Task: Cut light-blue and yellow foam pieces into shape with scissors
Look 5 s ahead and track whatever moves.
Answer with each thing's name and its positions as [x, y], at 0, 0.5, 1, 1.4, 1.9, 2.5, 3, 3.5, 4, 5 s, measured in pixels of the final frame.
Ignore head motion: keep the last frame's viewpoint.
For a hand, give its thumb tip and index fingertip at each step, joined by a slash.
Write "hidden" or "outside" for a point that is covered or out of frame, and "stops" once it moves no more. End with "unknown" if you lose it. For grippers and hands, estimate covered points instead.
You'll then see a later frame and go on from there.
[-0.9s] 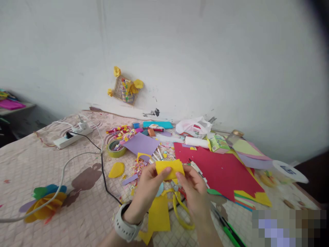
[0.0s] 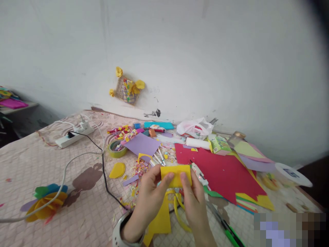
folded yellow foam piece: [176, 175] [178, 182] [180, 187] [179, 188] [179, 188] [180, 188] [180, 188] [178, 188] [170, 189] [178, 177]
left hand: [175, 173]/[173, 178] [175, 177]/[175, 183] [176, 181]/[175, 190] [177, 181]/[174, 190] [177, 183]/[175, 191] [176, 182]/[175, 189] [176, 181]/[173, 191] [172, 180]/[169, 191] [171, 176]/[166, 189] [174, 177]/[170, 175]
right hand: [182, 173]/[178, 170] [182, 178]/[180, 186] [185, 181]/[184, 187] [184, 181]/[183, 187] [185, 181]/[183, 187] [185, 181]/[183, 187] [185, 182]/[184, 188] [183, 183]/[182, 187] [176, 187]/[180, 197] [186, 177]/[186, 182]

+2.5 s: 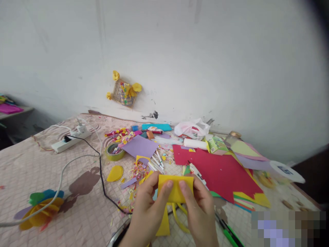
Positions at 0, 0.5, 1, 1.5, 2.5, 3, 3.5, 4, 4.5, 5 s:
folded yellow foam piece: [176, 189] [176, 189] [174, 189] [167, 190] [174, 178] [171, 180] [173, 179] [181, 174] [182, 171] [175, 172]
left hand: [171, 182]/[171, 190] [172, 182]/[169, 191] [168, 181]/[165, 192] [167, 177]/[162, 190] [170, 177]/[166, 176] [163, 169]/[160, 174] [163, 168]/[164, 171] [173, 178]/[170, 185] [173, 180]/[172, 188] [168, 173]/[166, 174]
right hand: [181, 182]/[179, 187] [181, 182]/[180, 189] [179, 183]/[178, 188] [172, 188]/[176, 197] [182, 177]/[183, 182] [179, 178]/[180, 185] [180, 176]/[182, 183] [188, 173]/[189, 179] [190, 171]/[191, 177] [182, 171]/[182, 176]

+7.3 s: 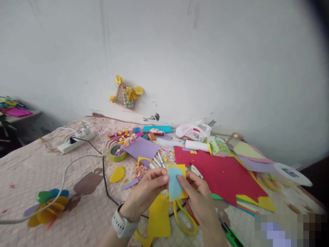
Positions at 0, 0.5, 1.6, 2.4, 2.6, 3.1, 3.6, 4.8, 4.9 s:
folded yellow foam piece: [178, 180] [178, 184] [183, 180] [174, 177] [171, 179] [171, 184] [156, 166] [164, 174] [164, 174]
light-blue petal-shaped piece: [175, 183] [176, 187] [179, 181] [172, 181] [170, 185] [169, 186] [154, 168] [162, 178] [162, 177]
scissors with yellow and red handles: [178, 204] [178, 204] [178, 204] [178, 204] [178, 204] [178, 204] [177, 197] [184, 177] [184, 176]
left hand: [169, 178]/[169, 181] [167, 180]/[169, 178] [174, 183]/[172, 185] [176, 184]/[177, 180] [176, 188]/[176, 185] [175, 190]/[174, 189] [161, 168]/[160, 168] [175, 185]/[175, 178] [175, 186]/[175, 178]
right hand: [178, 176]/[178, 183] [178, 179]/[179, 188] [183, 176]/[182, 181] [176, 179]/[177, 185] [174, 182]/[175, 189] [181, 179]/[178, 181] [189, 214]/[190, 211] [170, 176]/[181, 172] [170, 177]/[180, 170]

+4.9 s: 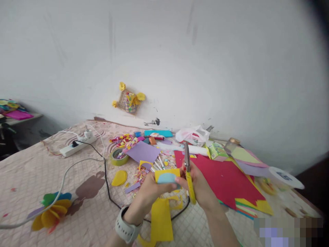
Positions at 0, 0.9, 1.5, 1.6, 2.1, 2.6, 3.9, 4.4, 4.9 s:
folded yellow foam piece: [168, 176] [157, 169] [163, 172] [164, 173] [172, 175] [172, 189] [156, 180] stops
light-blue petal-shaped piece: [167, 178] [158, 172] [164, 176] [165, 177] [173, 178] [173, 193] [157, 186] stops
scissors with yellow and red handles: [189, 174] [188, 171] [189, 177] [190, 176] [198, 173] [190, 179] hidden hidden hidden
left hand: [178, 187]/[178, 180] [167, 174]/[165, 174] [174, 178]/[174, 178] [175, 179]/[174, 182] [170, 176]/[166, 182] [174, 193]/[171, 193] [166, 177]/[161, 179] stops
right hand: [173, 178]/[182, 172] [171, 176]/[176, 175] [174, 178]/[179, 176] [174, 178]/[180, 175] [183, 175]/[188, 173] [177, 185]/[182, 180] unknown

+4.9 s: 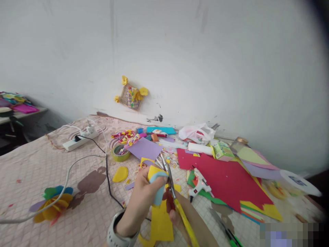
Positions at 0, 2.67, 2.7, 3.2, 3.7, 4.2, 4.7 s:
folded yellow foam piece: [157, 181] [157, 181] [157, 181] [162, 184] [163, 187] stops
light-blue petal-shaped piece: [158, 188] [159, 188] [158, 188] [163, 191] [165, 195] stops
scissors with yellow and red handles: hidden [177, 197] [177, 196] [184, 202] [185, 203] [186, 204] [190, 206]
left hand: [167, 178]/[164, 179] [167, 178]/[164, 178] [167, 179]/[164, 178] [172, 184]/[168, 184] [173, 188]/[170, 187] [173, 188]/[171, 185] [174, 190]/[174, 186]

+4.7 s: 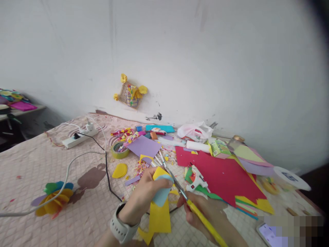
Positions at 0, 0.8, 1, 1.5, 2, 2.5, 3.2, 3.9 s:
folded yellow foam piece: [161, 183] [164, 183] [165, 183] [164, 184] [164, 185] [164, 184] [165, 185] [168, 188]
light-blue petal-shaped piece: [163, 189] [166, 190] [166, 190] [165, 191] [165, 192] [165, 192] [166, 192] [169, 196]
scissors with yellow and red handles: [187, 199] [193, 198] [193, 198] [193, 198] [193, 199] [193, 199] [194, 200] [184, 178]
left hand: [171, 184]/[171, 181] [175, 185]/[174, 184] [175, 184]/[175, 183] [175, 185]/[176, 181] [175, 186]/[175, 183] [175, 186]/[175, 183] [176, 187]/[175, 184] [181, 189]/[176, 193]
right hand: [182, 215]/[182, 212] [189, 213]/[194, 213] [190, 212]/[194, 213] [189, 211]/[194, 213] [189, 211]/[195, 216] [189, 211]/[196, 215] [190, 213]/[197, 214] [177, 186]/[179, 177]

